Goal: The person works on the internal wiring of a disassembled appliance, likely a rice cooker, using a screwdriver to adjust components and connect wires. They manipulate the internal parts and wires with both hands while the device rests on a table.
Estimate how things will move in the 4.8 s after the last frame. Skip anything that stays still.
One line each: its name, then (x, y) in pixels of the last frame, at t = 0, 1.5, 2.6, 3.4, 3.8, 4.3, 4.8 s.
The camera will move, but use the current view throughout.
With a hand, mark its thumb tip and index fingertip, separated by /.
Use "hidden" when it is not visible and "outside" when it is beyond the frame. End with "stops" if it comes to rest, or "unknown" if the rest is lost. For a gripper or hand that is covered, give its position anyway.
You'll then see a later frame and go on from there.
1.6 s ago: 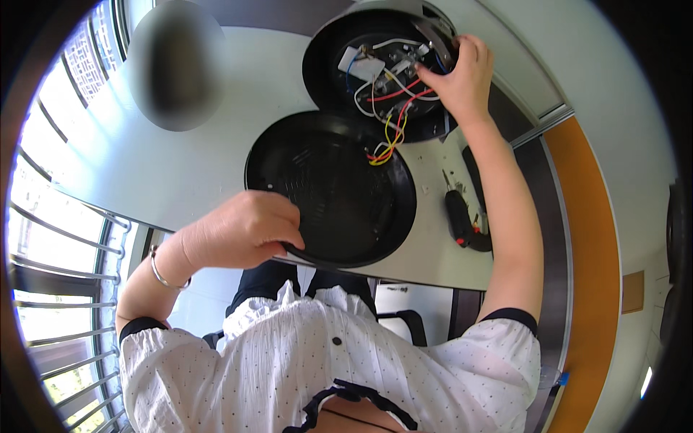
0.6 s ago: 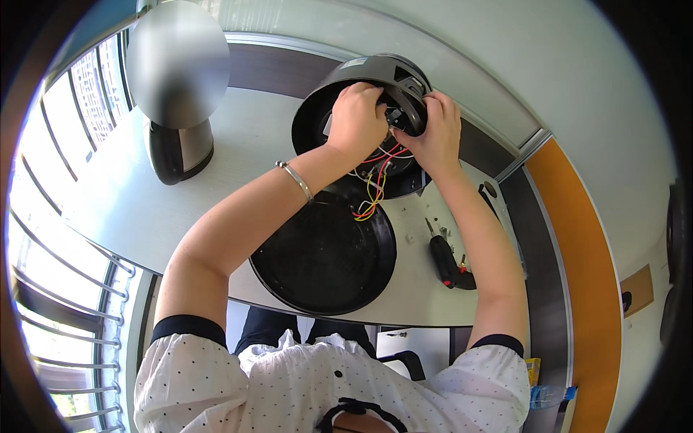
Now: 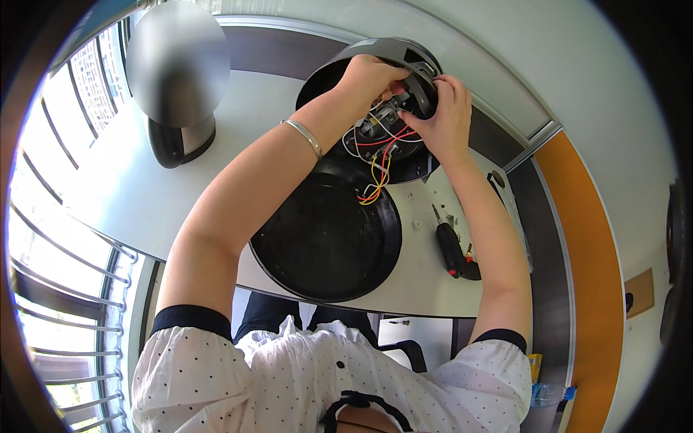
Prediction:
left hand: (406, 71)/(406, 76) (390, 66)/(397, 67) (384, 117)/(385, 93) (403, 108)/(396, 97) (401, 107)/(396, 95) (402, 110)/(394, 97) (403, 108)/(398, 90)
right hand: (406, 111)/(431, 83) (410, 111)/(429, 81) (414, 107)/(429, 79) (415, 109)/(428, 80) (416, 104)/(426, 77) (413, 102)/(425, 78) (422, 95)/(433, 80)

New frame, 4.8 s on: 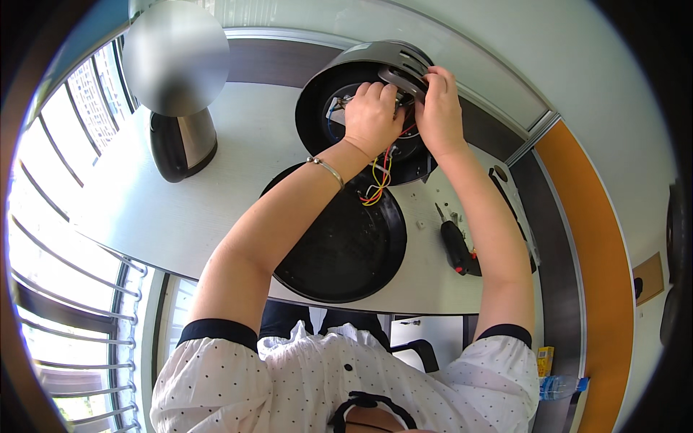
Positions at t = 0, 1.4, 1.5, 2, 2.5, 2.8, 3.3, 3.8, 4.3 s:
left hand: (399, 109)/(393, 92) (390, 76)/(394, 72) (389, 75)/(391, 72) (390, 74)/(391, 73) (384, 79)/(397, 69) (384, 81)/(391, 74) (383, 78)/(391, 72) (381, 77)/(392, 68) (372, 114)/(366, 76)
right hand: (417, 95)/(426, 80) (418, 88)/(423, 79) (413, 91)/(421, 80) (414, 88)/(415, 72) (413, 86)/(408, 74) (416, 92)/(411, 75) (412, 91)/(407, 74) (411, 86)/(409, 73) (432, 102)/(432, 82)

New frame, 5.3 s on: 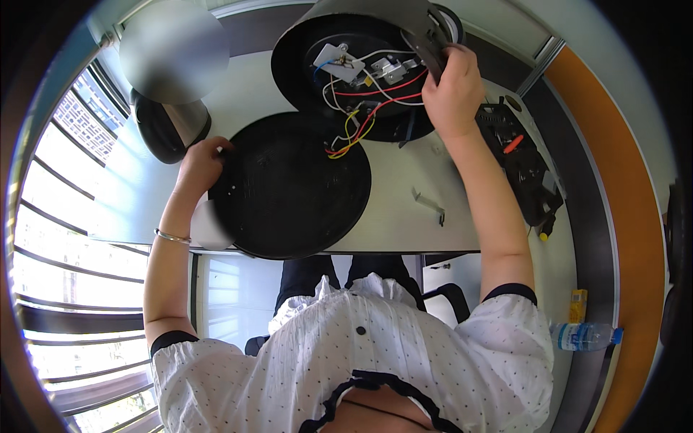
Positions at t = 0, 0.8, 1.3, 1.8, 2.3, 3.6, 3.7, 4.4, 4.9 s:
rice cooker body with exposed wiring: (361, 67) (383, 51) (386, 52) (378, 55) (363, 71) (369, 71) stops
left hand: (219, 163)/(230, 149) (413, 43)/(411, 51) (420, 41)/(418, 47) (416, 37)/(415, 43) (430, 40)/(424, 45) (375, 82)/(370, 69) (376, 78)/(370, 66) (349, 86)/(349, 74) (367, 94)/(369, 86)
right hand: (430, 70)/(444, 50) (426, 82)/(435, 62) (426, 77)/(436, 63) (416, 83)/(448, 61) (431, 64)/(445, 46) (447, 75)/(453, 43) (447, 75)/(453, 43) (451, 79)/(458, 48) (450, 79)/(457, 50)

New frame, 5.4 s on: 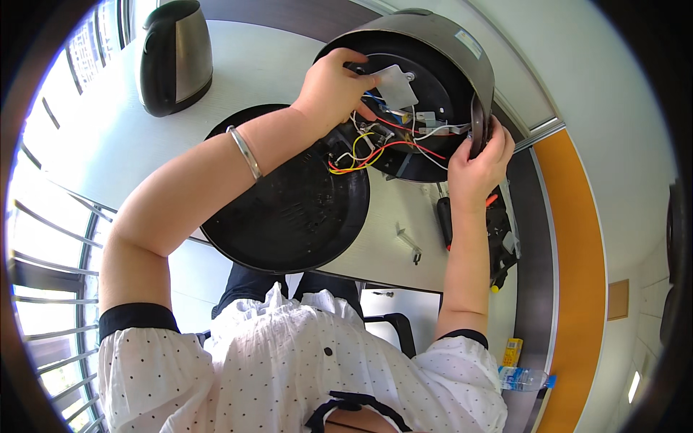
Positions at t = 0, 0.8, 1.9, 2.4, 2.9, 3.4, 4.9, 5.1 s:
left hand: (378, 80)/(367, 73) (395, 95)/(372, 87) (403, 100)/(412, 78) (413, 110)/(458, 85) (417, 111)/(462, 83) (419, 110)/(462, 80) (424, 106)/(464, 87) (423, 104)/(459, 84)

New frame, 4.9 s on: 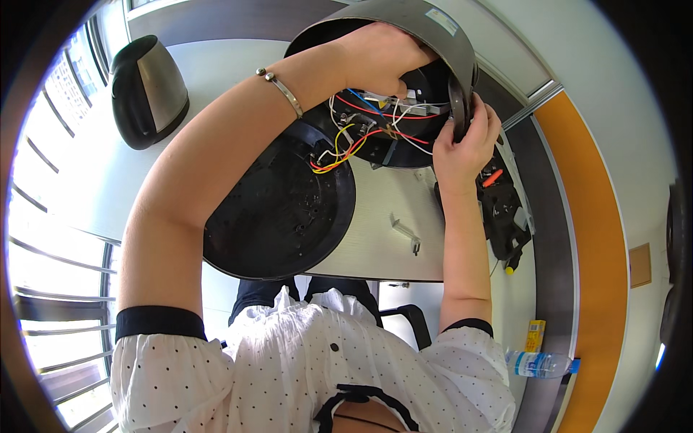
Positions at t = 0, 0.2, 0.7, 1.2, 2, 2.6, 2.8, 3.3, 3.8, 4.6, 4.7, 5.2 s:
left hand: (398, 88)/(436, 59) (396, 86)/(430, 57) (398, 89)/(426, 56) (397, 83)/(428, 54) (398, 87)/(424, 54) (399, 86)/(428, 53) (400, 84)/(432, 53) (399, 86)/(428, 54) stops
right hand: (451, 117)/(476, 92) (449, 114)/(474, 89) (438, 111)/(477, 86) (408, 112)/(477, 85) (409, 109)/(472, 86) (411, 108)/(474, 87) (413, 108)/(476, 88) (409, 106)/(475, 86) (407, 109)/(476, 84) stops

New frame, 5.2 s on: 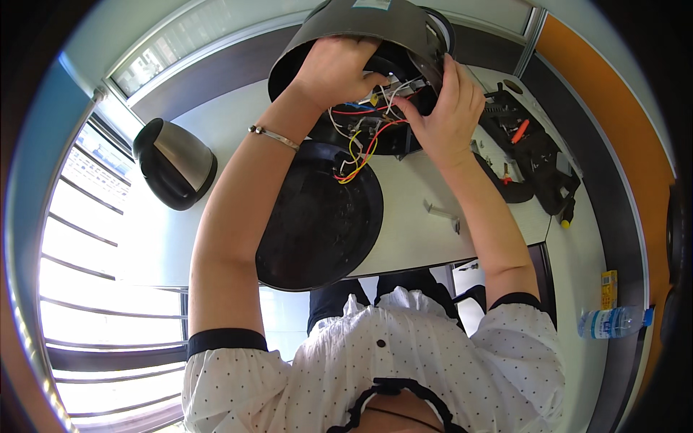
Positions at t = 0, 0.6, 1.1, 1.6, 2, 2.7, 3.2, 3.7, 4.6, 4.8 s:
rice cooker body with exposed wiring: (362, 71) (367, 87) (368, 81) (365, 76) stops
small metal bracket: (443, 214) (443, 214) (435, 207) (419, 123) (407, 129) (408, 119) (402, 116) (402, 114) (402, 111) (411, 109)
right hand: (396, 99)/(446, 58) (458, 162)/(467, 139) (446, 209)/(448, 204) (425, 135)/(430, 134) (413, 135)/(411, 137) (409, 132)/(417, 127) (408, 123)/(409, 115) (407, 123)/(404, 117) (408, 110)/(416, 119) (421, 105)/(426, 115)

